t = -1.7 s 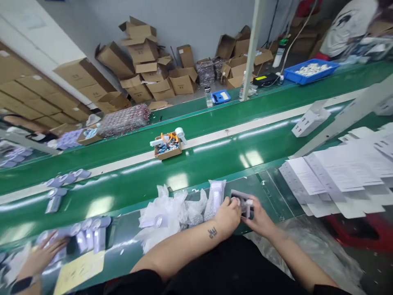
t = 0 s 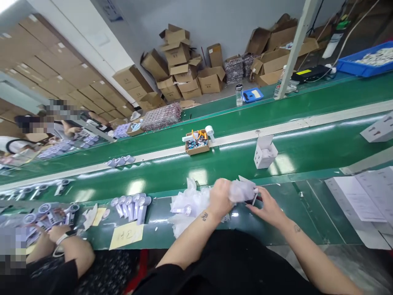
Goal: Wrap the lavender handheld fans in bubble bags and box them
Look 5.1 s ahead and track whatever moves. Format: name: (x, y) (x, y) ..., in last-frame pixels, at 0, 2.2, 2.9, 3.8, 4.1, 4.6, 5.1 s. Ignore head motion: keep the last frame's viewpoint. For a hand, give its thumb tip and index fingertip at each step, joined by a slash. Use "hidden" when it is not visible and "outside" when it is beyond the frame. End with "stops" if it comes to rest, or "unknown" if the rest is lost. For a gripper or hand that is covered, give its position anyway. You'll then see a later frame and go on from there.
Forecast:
white product box: (249, 193) (228, 157) stops
lavender handheld fan: hidden (254, 207) (245, 188) (243, 241) (252, 249) (240, 250) (243, 241)
clear bubble bag: hidden hidden (237, 198) (226, 199) (212, 205) (227, 208) (222, 209)
right hand: (251, 204)/(253, 189) (256, 202)/(251, 202) (245, 184)/(242, 184) (238, 229)/(239, 224) (250, 240)/(254, 224) (236, 238)/(236, 232) (245, 227)/(248, 233)

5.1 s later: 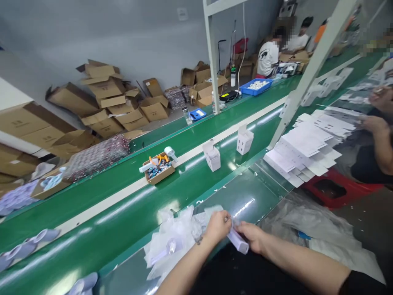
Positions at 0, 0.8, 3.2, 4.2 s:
white product box: hidden (277, 172) (209, 160) (209, 160)
lavender handheld fan: (235, 238) (227, 197) hidden hidden
clear bubble bag: (208, 220) (225, 195) hidden hidden
lavender handheld fan: hidden hidden (206, 220) (234, 198)
clear bubble bag: hidden hidden (162, 224) (202, 205)
left hand: (228, 222)/(232, 222) (219, 193)/(219, 195) (163, 213)/(161, 215) (202, 201)/(202, 203)
right hand: (231, 223)/(236, 227) (280, 171)/(286, 177) (201, 212)/(202, 210) (227, 193)/(223, 191)

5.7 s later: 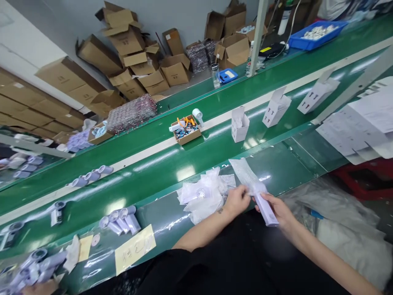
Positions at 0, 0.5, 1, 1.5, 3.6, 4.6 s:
white product box: hidden hidden (359, 119) (269, 162) (231, 133) (231, 133)
lavender handheld fan: (264, 203) (289, 180) (277, 160) (275, 147) hidden hidden
clear bubble bag: (247, 177) (287, 179) (278, 161) (272, 145) hidden hidden
lavender handheld fan: hidden hidden hidden hidden (147, 211) (240, 194)
left hand: (249, 199)/(252, 198) (279, 180)/(273, 171) (274, 164)/(273, 155) (258, 144)/(252, 149) (151, 210)/(160, 213) (217, 192)/(221, 195)
right hand: (257, 195)/(260, 195) (300, 179)/(302, 185) (372, 132)/(375, 139) (282, 162)/(281, 152) (205, 174)/(208, 173) (235, 187)/(233, 189)

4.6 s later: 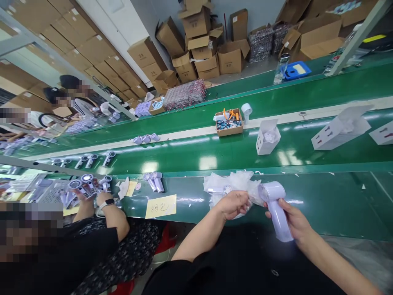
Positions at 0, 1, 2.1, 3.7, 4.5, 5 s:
white product box: hidden hidden hidden hidden (287, 174) (269, 154)
lavender handheld fan: (276, 209) (292, 191) (282, 217) (323, 175) (301, 176) hidden
clear bubble bag: (253, 193) (254, 173) (264, 183) (321, 173) (301, 176) hidden
left hand: (253, 197)/(253, 200) (282, 192)/(271, 184) (276, 210)/(279, 209) (306, 170)/(301, 166) (332, 203)/(320, 184) (173, 182)/(175, 182)
right hand: (274, 200)/(267, 200) (291, 186)/(289, 188) (279, 203)/(282, 203) unknown

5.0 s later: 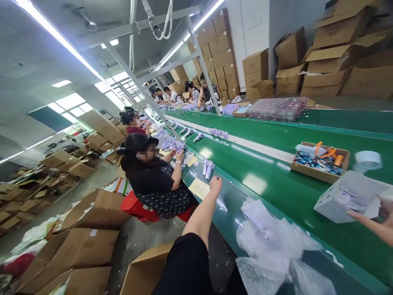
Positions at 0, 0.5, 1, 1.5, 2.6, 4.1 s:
white product box: (376, 248) (364, 204) stops
lavender handheld fan: (210, 170) (223, 174) outside outside outside hidden
clear bubble bag: (312, 280) (312, 280) (321, 293) (344, 287) outside outside
left hand: (223, 179)/(224, 180) (228, 179)/(228, 185) (309, 291)/(319, 294) (343, 253)/(352, 248) outside unknown

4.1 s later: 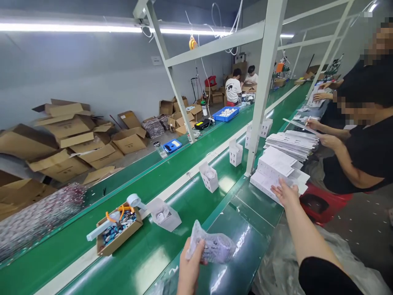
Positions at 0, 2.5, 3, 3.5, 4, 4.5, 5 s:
white product box: (268, 180) (159, 245) (132, 246) (129, 256) stops
stack of flat white boxes: (278, 168) hidden hidden (230, 239) stops
left hand: (205, 240)/(204, 238) (164, 263)/(156, 258) (143, 249)/(138, 240) outside outside outside outside

